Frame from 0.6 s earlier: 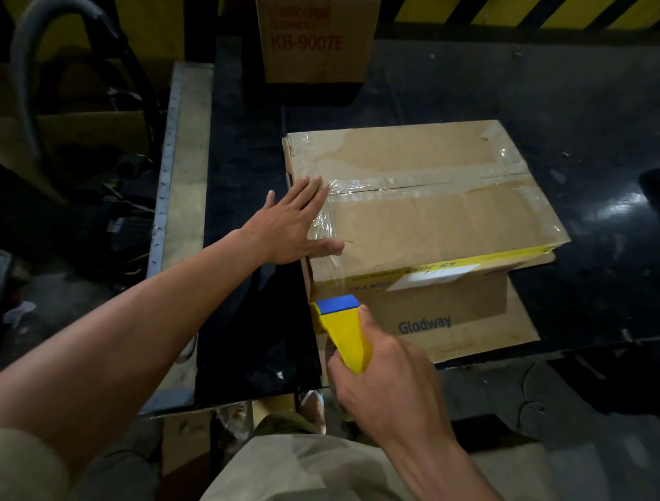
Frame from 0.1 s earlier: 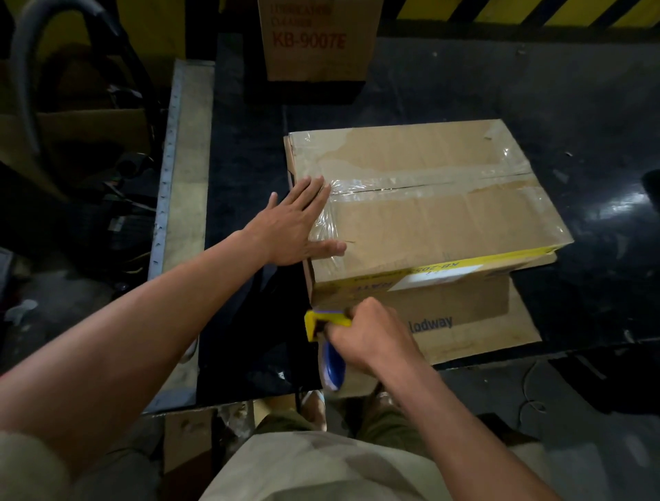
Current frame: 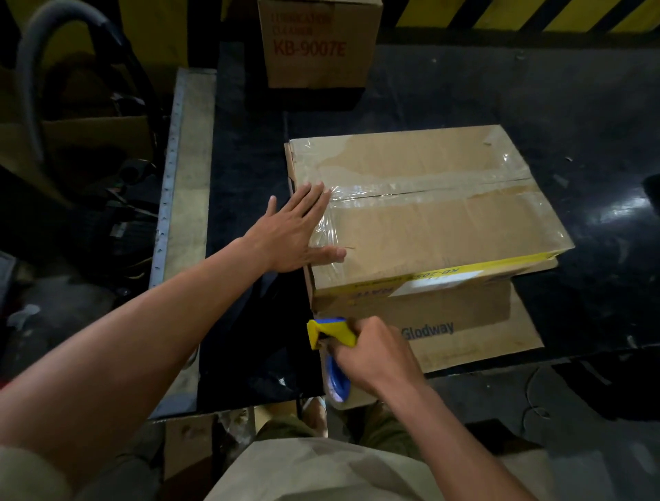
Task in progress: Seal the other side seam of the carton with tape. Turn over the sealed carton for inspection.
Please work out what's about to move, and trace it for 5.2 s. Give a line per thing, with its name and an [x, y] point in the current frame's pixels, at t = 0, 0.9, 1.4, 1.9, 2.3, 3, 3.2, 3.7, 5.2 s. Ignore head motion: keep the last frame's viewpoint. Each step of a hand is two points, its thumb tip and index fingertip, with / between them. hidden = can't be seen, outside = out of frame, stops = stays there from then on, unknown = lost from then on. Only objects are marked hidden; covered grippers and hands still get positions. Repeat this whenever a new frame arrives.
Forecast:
yellow and blue tape dispenser: [332, 353] [572, 237] outside [613, 278] [617, 271] [631, 278] stops
brown carton with yellow stripe: [423, 227] [423, 227] [423, 227] [423, 227] [423, 227] [426, 227] [418, 222] [432, 129] [429, 87]
left hand: [346, 251]/[326, 186] [426, 209]/[407, 168] [560, 213]/[529, 177] [558, 215]/[528, 178] [558, 216]/[528, 178] [377, 192]/[341, 165] [331, 195]/[277, 199] [323, 87]/[272, 89] [318, 126]/[274, 74]
right hand: [328, 338]/[342, 342] [537, 241]/[539, 221] [654, 239]/[656, 222] [604, 271]/[610, 274] [580, 289]/[623, 262] [525, 189]/[541, 171] [517, 184]/[522, 176] [549, 123]/[581, 88] [557, 130]/[585, 55]

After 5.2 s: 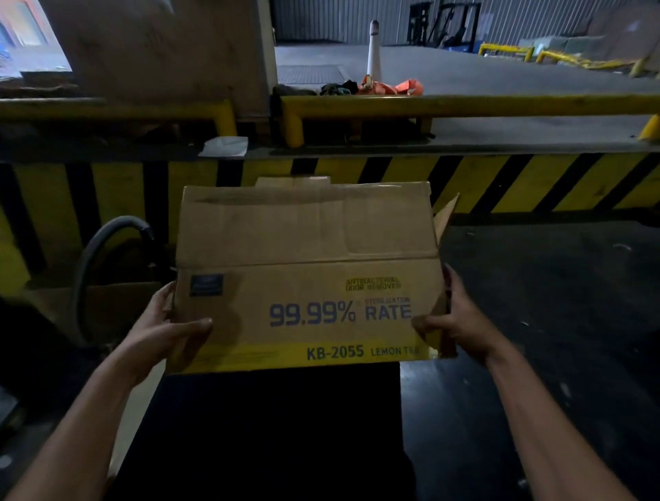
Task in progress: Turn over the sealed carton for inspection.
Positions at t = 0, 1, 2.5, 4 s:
brown carton with yellow stripe: [309, 289] [317, 331] [320, 336] [323, 331]
left hand: [210, 323]/[191, 285] [217, 296]/[198, 276] [223, 362]/[217, 357] [242, 370]/[227, 350]
right hand: [415, 324]/[431, 265] [431, 300]/[454, 265] [438, 359]/[429, 369] [413, 366]/[423, 354]

